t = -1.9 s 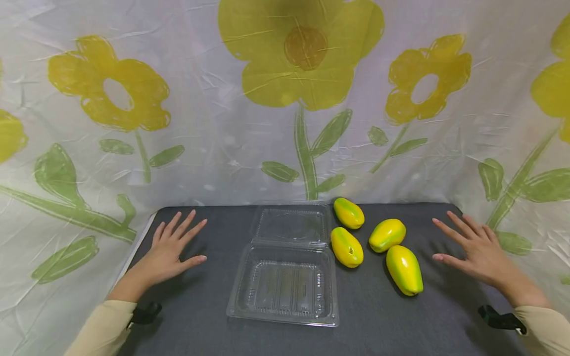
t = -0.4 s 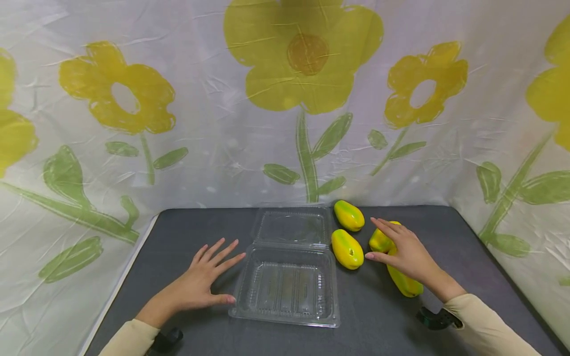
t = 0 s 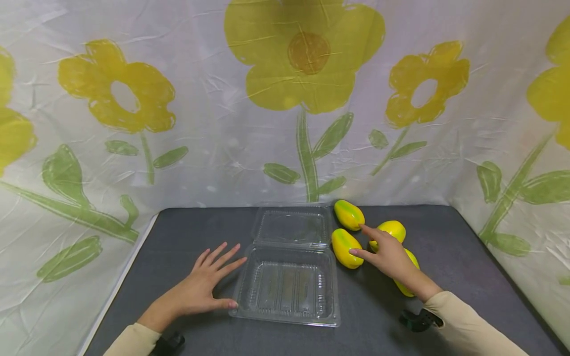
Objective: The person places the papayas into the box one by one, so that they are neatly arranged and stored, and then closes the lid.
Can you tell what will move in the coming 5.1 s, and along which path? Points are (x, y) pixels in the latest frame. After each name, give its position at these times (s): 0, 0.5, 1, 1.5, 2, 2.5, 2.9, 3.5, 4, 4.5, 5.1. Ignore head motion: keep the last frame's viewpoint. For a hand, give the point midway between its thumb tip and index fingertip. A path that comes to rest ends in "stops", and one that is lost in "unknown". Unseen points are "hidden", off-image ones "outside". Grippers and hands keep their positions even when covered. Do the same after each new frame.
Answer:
yellow-green papaya: (347, 248) (347, 248) (346, 249) (345, 249) (347, 246) (352, 239) (355, 235) (345, 237) (331, 241) (320, 245) (308, 249)
clear plastic clamshell box: (289, 268) (289, 268) (289, 268) (289, 267) (290, 266) (293, 261) (296, 259) stops
left hand: (239, 279) (239, 282) (239, 282) (239, 283) (240, 283) (245, 279) (249, 277) (249, 279) stops
right hand: (351, 238) (345, 238) (343, 242) (342, 244) (345, 242) (349, 236) (353, 233) (344, 236) (330, 241) (319, 245) (307, 248)

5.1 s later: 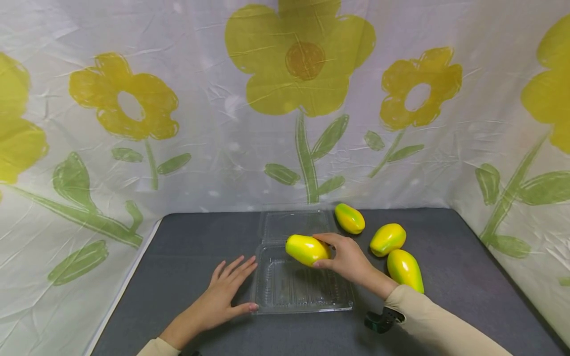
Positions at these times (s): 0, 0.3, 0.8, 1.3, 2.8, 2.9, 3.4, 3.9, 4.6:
yellow-green papaya: (308, 250) (301, 252) (292, 254) (287, 256) (281, 260) stops
right hand: (308, 250) (300, 252) (292, 253) (287, 255) (282, 259) stops

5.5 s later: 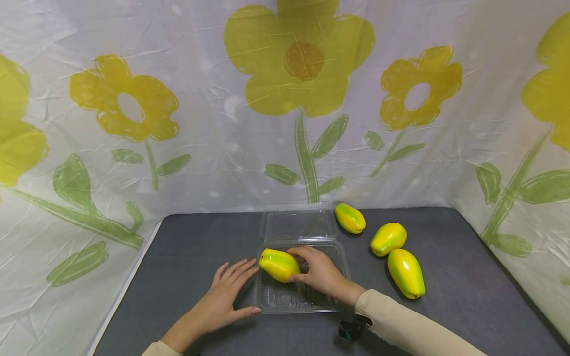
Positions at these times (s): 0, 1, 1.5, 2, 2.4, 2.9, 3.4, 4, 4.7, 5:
right hand: (282, 265) (283, 264) (296, 259) (321, 250) (348, 243) (374, 234) (385, 231) stops

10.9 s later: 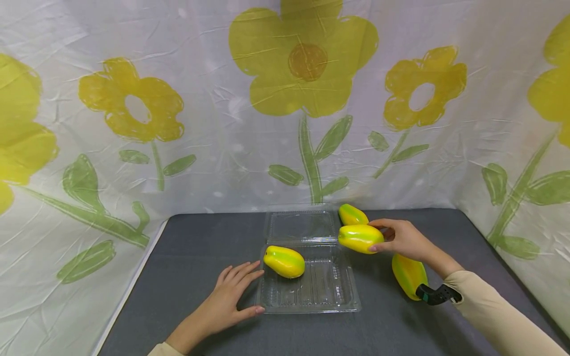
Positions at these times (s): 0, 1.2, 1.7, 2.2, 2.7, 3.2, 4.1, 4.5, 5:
yellow-green papaya: (361, 238) (350, 241) (343, 242) (337, 245) (333, 246) (330, 248) (324, 252) (322, 255) (321, 257)
right hand: (362, 237) (352, 239) (347, 240) (339, 243) (334, 245) (330, 246) (324, 252) (322, 254) (321, 257)

